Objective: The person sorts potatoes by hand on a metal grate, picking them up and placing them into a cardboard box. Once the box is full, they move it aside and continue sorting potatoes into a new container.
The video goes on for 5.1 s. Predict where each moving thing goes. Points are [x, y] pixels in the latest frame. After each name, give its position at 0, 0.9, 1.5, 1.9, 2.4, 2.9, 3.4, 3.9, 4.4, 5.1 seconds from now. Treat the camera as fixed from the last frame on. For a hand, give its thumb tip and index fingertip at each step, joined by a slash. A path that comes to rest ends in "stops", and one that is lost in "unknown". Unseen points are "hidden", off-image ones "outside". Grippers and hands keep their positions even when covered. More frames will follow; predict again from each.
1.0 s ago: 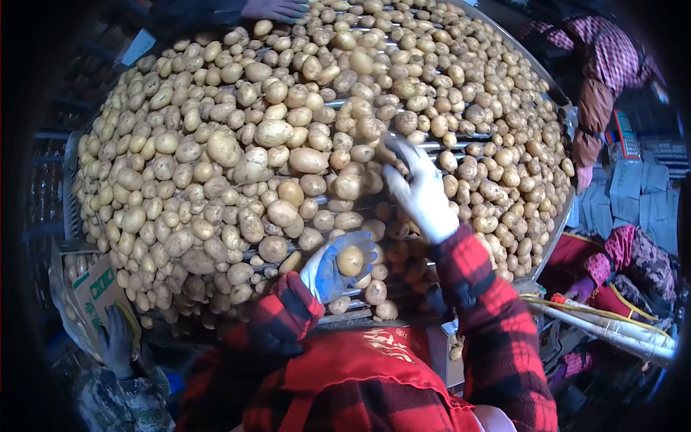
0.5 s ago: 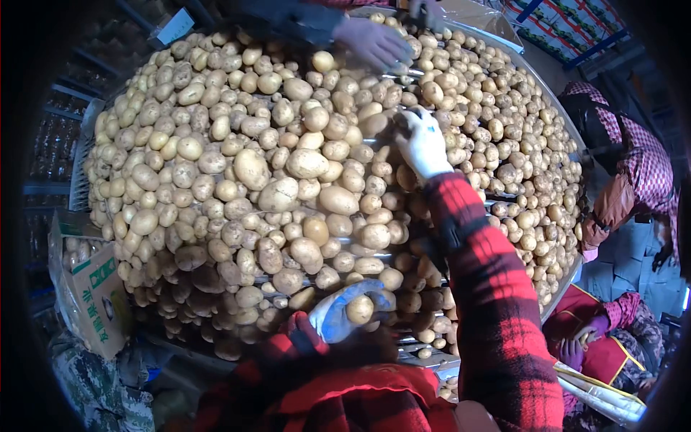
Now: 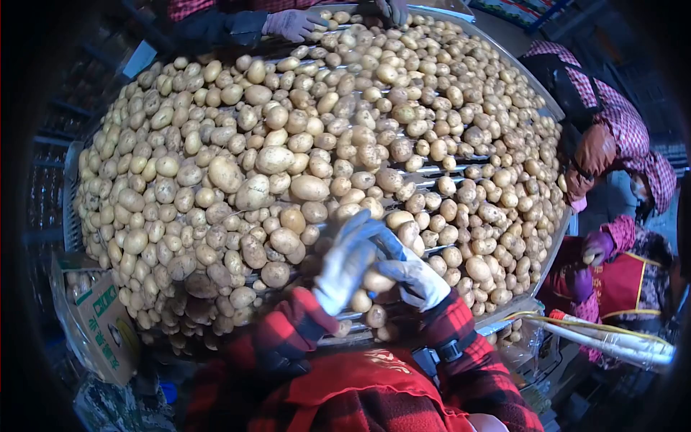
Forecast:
round yellow potato: [378, 280] [454, 299] [479, 372] hidden hidden hidden hidden hidden hidden hidden
round tan potato: [399, 158] [461, 277] [496, 367] hidden hidden hidden hidden hidden hidden hidden
small yellow potato: hidden [417, 151] [486, 358] hidden hidden hidden hidden hidden hidden hidden
oval yellow potato: hidden hidden [360, 267] [360, 267] [360, 267] [360, 267] [360, 267] [374, 277] [390, 289] hidden
left hand: [364, 246]/[373, 223] [426, 154]/[427, 141] [416, 363]/[436, 351] [393, 364]/[417, 358] [392, 365]/[408, 356] [394, 361]/[414, 357] [396, 358]/[411, 352] [352, 295]/[369, 275] [387, 305]/[389, 278] [447, 365]/[433, 358]
right hand: [386, 264]/[372, 231] [474, 277]/[442, 262] [500, 371]/[492, 355] [477, 300]/[492, 282] [436, 272]/[440, 261] [483, 337]/[506, 326] [416, 248]/[417, 238] [433, 325]/[428, 309] [405, 330]/[411, 303] [532, 363]/[531, 359]

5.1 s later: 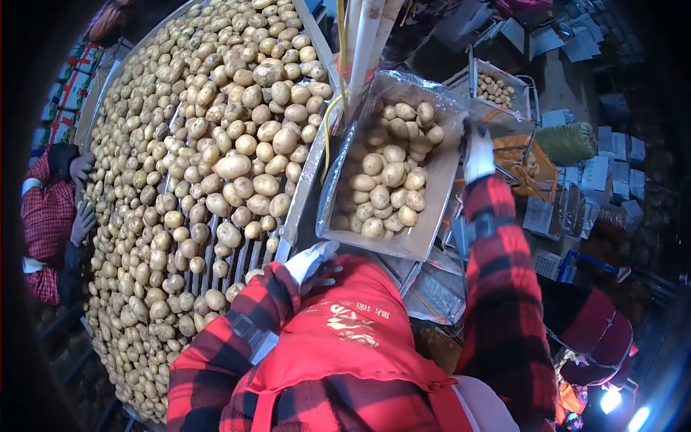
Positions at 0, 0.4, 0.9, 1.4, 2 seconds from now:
oblong tan potato: hidden hidden hidden [408, 146] [431, 242]
left hand: [336, 245]/[338, 248] [327, 237]/[332, 238] [328, 236]/[328, 236] [321, 238]/[321, 240] [325, 233]/[331, 243]
right hand: [466, 118]/[465, 116] [435, 86]/[432, 81] [392, 129]/[385, 118] [407, 147]/[400, 138] [445, 232]/[431, 218]

